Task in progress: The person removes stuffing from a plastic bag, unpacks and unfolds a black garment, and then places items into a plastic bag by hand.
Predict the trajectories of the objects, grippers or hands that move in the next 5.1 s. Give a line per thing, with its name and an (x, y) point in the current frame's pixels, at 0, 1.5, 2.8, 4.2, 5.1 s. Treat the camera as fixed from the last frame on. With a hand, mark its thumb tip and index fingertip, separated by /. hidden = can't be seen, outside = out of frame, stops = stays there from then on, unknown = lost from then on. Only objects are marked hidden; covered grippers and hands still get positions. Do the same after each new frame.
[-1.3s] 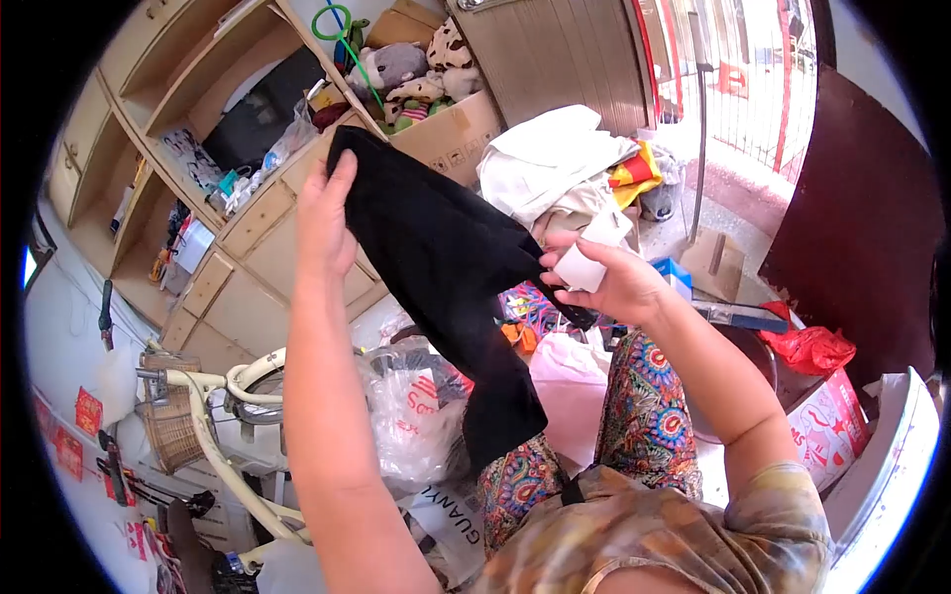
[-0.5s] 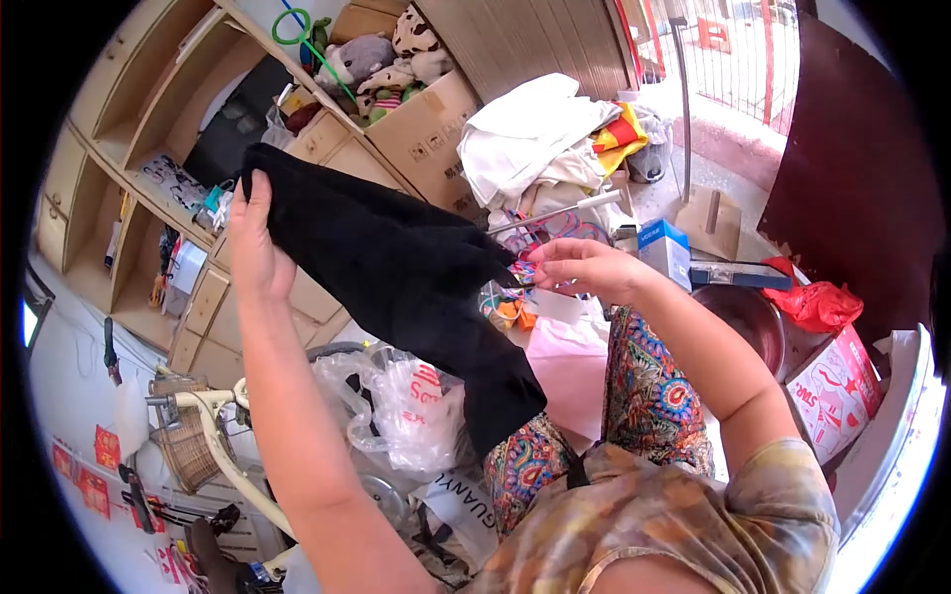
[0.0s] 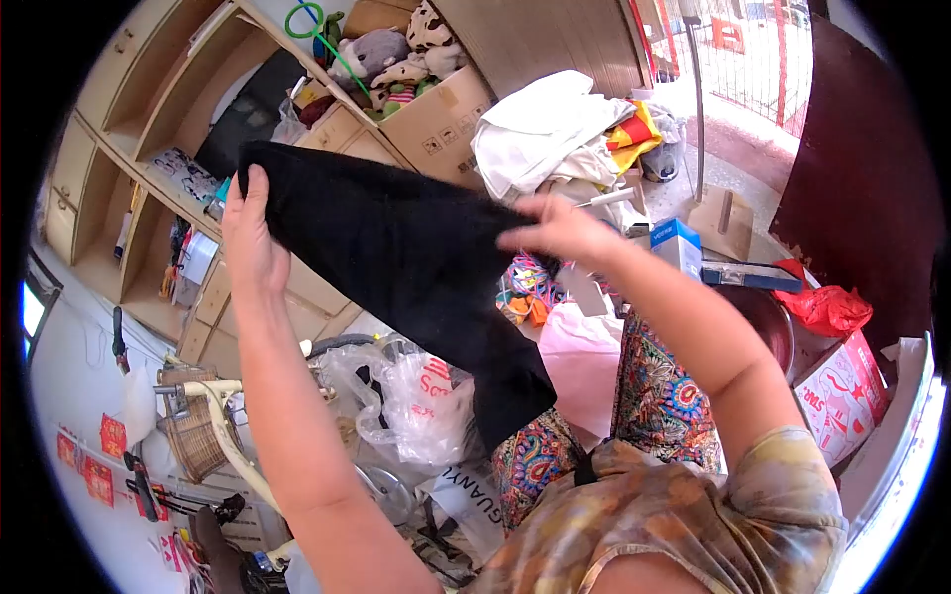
black pants with tag: (409, 264) (475, 225) (400, 181) (361, 219) (522, 257)
left hand: (254, 171)/(267, 156) (302, 206)/(309, 164) (179, 141)/(184, 122) (104, 188)/(105, 154) (410, 42)/(427, 25)
right hand: (506, 241)/(500, 232) (555, 64)/(551, 66) outside outside (465, 22)/(434, 69)

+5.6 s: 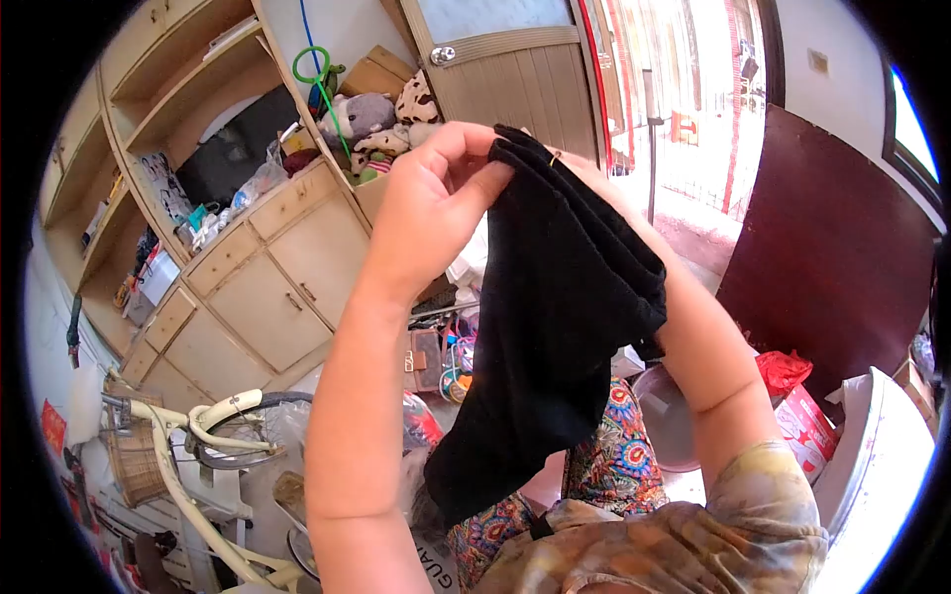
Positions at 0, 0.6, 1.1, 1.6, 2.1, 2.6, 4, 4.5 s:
black pants with tag: (550, 319) (557, 318) (639, 380) (616, 420) (602, 435) (594, 436) (566, 451) (586, 443)
left hand: (509, 167)/(514, 151) (529, 141)/(523, 106) (497, 401)/(490, 373) (600, 494)/(599, 450) (498, 494)/(481, 464) (427, 494)/(440, 500) (408, 512)/(409, 510) (420, 520)/(415, 513)
right hand: (526, 149)/(504, 160) (592, 144)/(591, 120) (767, 164)/(757, 166) (798, 199)/(798, 195) (812, 197)/(815, 189) (814, 197)/(817, 189) (814, 195)/(819, 187) (816, 186)/(821, 176)

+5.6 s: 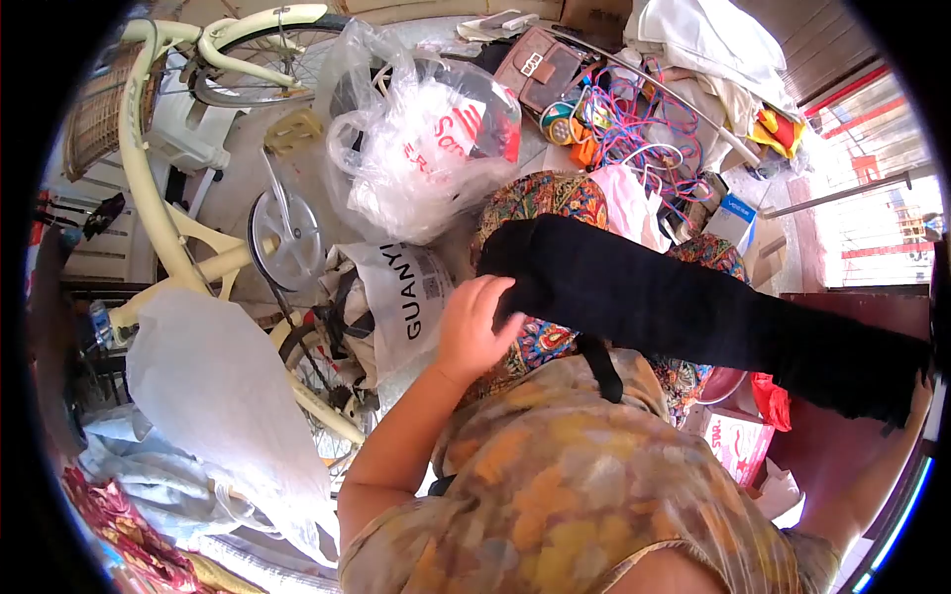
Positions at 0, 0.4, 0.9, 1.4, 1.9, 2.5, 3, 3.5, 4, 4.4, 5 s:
black pants with tag: (695, 312) (681, 306) (718, 335) (793, 347) (783, 339) (553, 316) (595, 306) (608, 317) (546, 301) (444, 219) (468, 262)
left hand: (515, 311)/(507, 283) (420, 220)/(427, 222) (459, 233)/(452, 209) (735, 379)/(766, 327) (742, 408)/(756, 351) (750, 415)/(756, 401) (730, 434)/(717, 420) (564, 275)/(575, 239) (516, 259)/(519, 225) (460, 204)/(484, 176) (466, 258)/(488, 228)

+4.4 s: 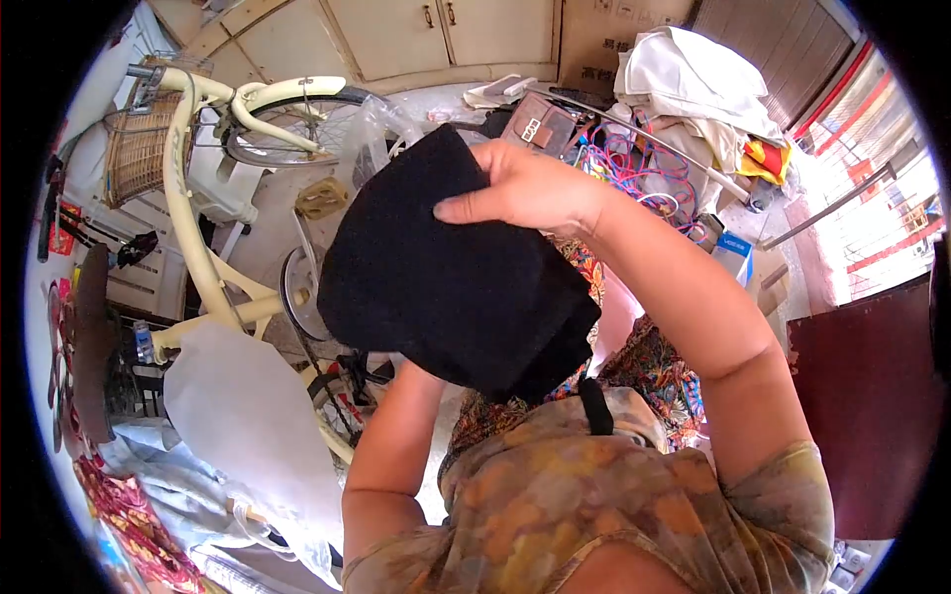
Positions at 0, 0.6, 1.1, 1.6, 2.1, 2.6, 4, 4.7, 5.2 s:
black pants with tag: (446, 275) (470, 311) (485, 315) (419, 288) (330, 284) (393, 369) (382, 342) (397, 345) hidden
white bag with black lettering: (371, 379) (371, 379) (371, 379) (377, 357) (383, 382) (357, 366) (386, 357) (415, 348) (434, 358)
left hand: (461, 263)/(481, 240) (468, 308)/(488, 284) (461, 318)/(474, 289) (370, 374)/(359, 371) (443, 362)/(430, 350) (474, 378)/(465, 352) (413, 373)/(408, 339) (414, 366)/(413, 336) (422, 366)/(419, 349)
right hand: (439, 222)/(417, 208) (555, 317)/(521, 297) (536, 325)/(499, 319) (444, 275)/(435, 274) (351, 282)/(346, 271) (392, 358)/(391, 350) (416, 310)/(418, 316) (406, 342)/(410, 346) (412, 338)/(414, 338)

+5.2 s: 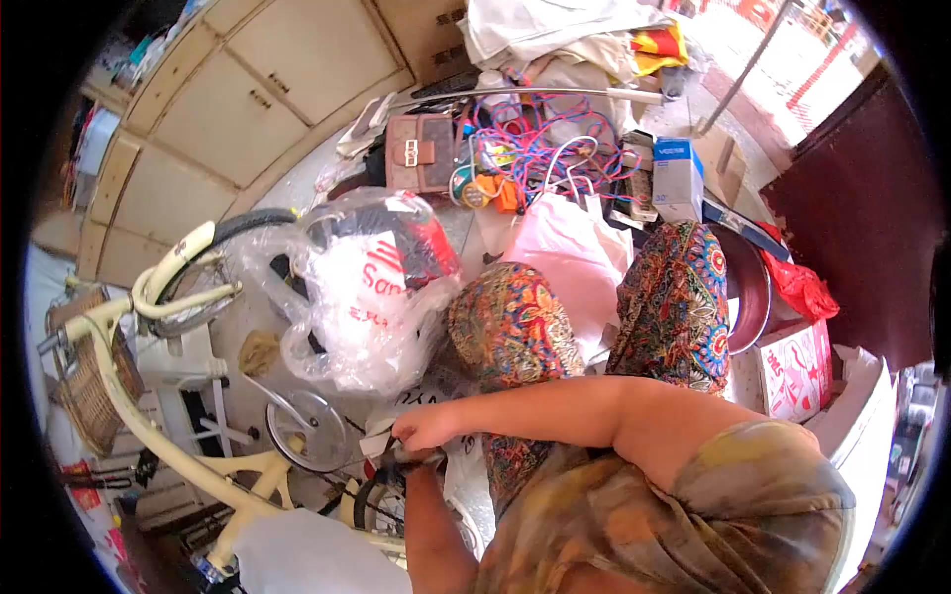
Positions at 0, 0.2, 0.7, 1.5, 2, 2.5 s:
white bag with black lettering: (438, 438) (427, 429) (407, 458) stops
pink tote bag: (572, 267) (572, 267) (559, 277) (518, 177) (410, 84) (263, 309)
clear plastic bag with red print: (357, 290) (357, 290) (357, 290) (357, 290) (346, 285) (325, 386)
left hand: (436, 437)/(425, 422) (426, 430)/(418, 421) (403, 484)/(395, 486) (308, 358)/(251, 355) (296, 344)/(289, 340) (253, 392)/(262, 377)
right hand: (404, 448)/(407, 442) (449, 329)/(443, 345) (617, 248)/(624, 226) (602, 162)/(604, 152) (553, 66)/(540, 75) (315, 308)/(314, 288)

